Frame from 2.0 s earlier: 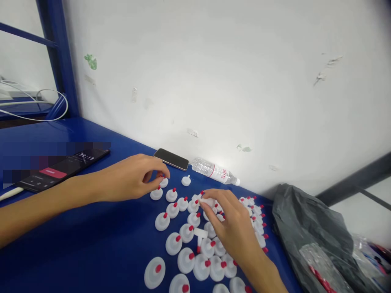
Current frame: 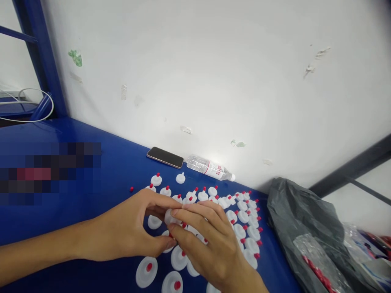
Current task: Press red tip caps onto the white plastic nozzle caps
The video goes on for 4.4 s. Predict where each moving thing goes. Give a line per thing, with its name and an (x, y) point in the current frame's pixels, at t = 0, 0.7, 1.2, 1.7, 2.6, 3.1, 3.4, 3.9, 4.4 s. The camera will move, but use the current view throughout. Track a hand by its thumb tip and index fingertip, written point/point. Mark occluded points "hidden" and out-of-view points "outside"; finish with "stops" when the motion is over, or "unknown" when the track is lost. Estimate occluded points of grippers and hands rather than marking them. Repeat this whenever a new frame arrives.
white plastic nozzle cap: (173, 218) (181, 208) (208, 181) (197, 186) stops
white plastic nozzle cap: (180, 178) (180, 178) (180, 178) (180, 178) (189, 205) (187, 212) (185, 212) (185, 211) (178, 207)
red tip cap: (171, 234) hidden hidden (201, 180) stops
red tip cap: (131, 190) (131, 190) hidden hidden (170, 201) (173, 206) (175, 210) (177, 211) (175, 220)
left hand: (174, 242)/(192, 236) (179, 217)/(188, 203) unknown
right hand: (184, 227)/(169, 229) (195, 213)/(185, 215) (212, 180)/(209, 180) (194, 169)/(193, 172) (186, 203)/(186, 203) (182, 210)/(180, 207) (181, 212)/(177, 206) (183, 209)/(178, 205) (185, 216)/(175, 215)

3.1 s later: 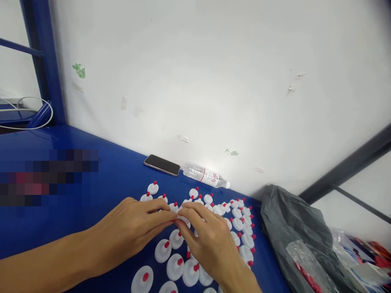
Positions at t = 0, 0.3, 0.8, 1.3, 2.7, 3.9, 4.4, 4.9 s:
white plastic nozzle cap: (184, 220) (182, 220) (182, 219) (176, 215) (184, 215) (172, 220) stops
red tip cap: (171, 214) (172, 218) (174, 219) (173, 227) (185, 225) (178, 218) (177, 220) (175, 217)
left hand: (167, 219)/(176, 220) (166, 216)/(174, 220) (165, 217)/(175, 219) (175, 229)/(167, 218) (173, 213)/(180, 205) (157, 216)/(164, 221) (157, 214)/(164, 220) (161, 197)/(170, 190)
right hand: (179, 218)/(177, 215) (178, 220)/(174, 214) (180, 217)/(175, 213) (182, 223)/(173, 222) (190, 218)/(183, 220) (179, 218)/(175, 220) (178, 218)/(173, 220) (194, 205)/(189, 207)

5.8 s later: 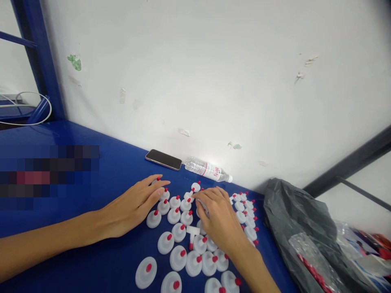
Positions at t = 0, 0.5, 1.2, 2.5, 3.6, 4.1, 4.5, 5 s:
left hand: (163, 188)/(169, 183) (164, 189)/(169, 184) (165, 193)/(171, 186) (169, 206)/(173, 188) (169, 207)/(173, 187) stops
right hand: (201, 201)/(191, 199) (203, 203)/(188, 196) (207, 196)/(196, 189) (197, 196)/(193, 185) (196, 197)/(191, 193) (195, 198)/(191, 192) (194, 199)/(191, 191) (191, 201)/(190, 188)

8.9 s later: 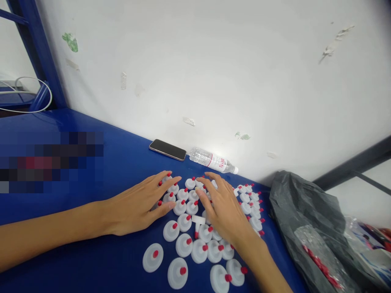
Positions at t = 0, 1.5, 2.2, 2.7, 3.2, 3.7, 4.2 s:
left hand: (171, 205)/(179, 179) (173, 230)/(195, 190) (176, 222)/(192, 199) (177, 220)/(193, 199) stops
right hand: (200, 190)/(196, 181) (196, 196)/(191, 177) (190, 202)/(189, 181) (190, 201)/(188, 181) (190, 201)/(187, 186) (189, 202)/(187, 185) (190, 202)/(188, 182)

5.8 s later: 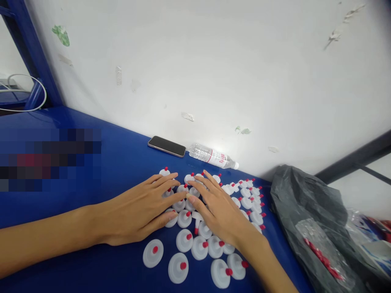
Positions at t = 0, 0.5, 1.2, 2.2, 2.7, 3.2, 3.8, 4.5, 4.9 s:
white nozzle cap with red tip: hidden hidden (227, 189) (229, 189) (240, 182) (243, 176) (238, 173) hidden hidden
left hand: (174, 215)/(191, 196) (172, 215)/(195, 192) (169, 182)/(176, 171) (171, 179)/(177, 172) (171, 181)/(176, 172) (170, 180)/(176, 171) (172, 176)/(177, 169) (168, 164)/(174, 163) (167, 163)/(173, 161)
right hand: (189, 198)/(187, 182) (193, 194)/(189, 175) (263, 165)/(251, 165) (228, 187)/(230, 187) (238, 176)/(241, 181) (247, 163)/(237, 177) (237, 165)/(235, 177) (244, 164)/(243, 181) (245, 164)/(248, 181)

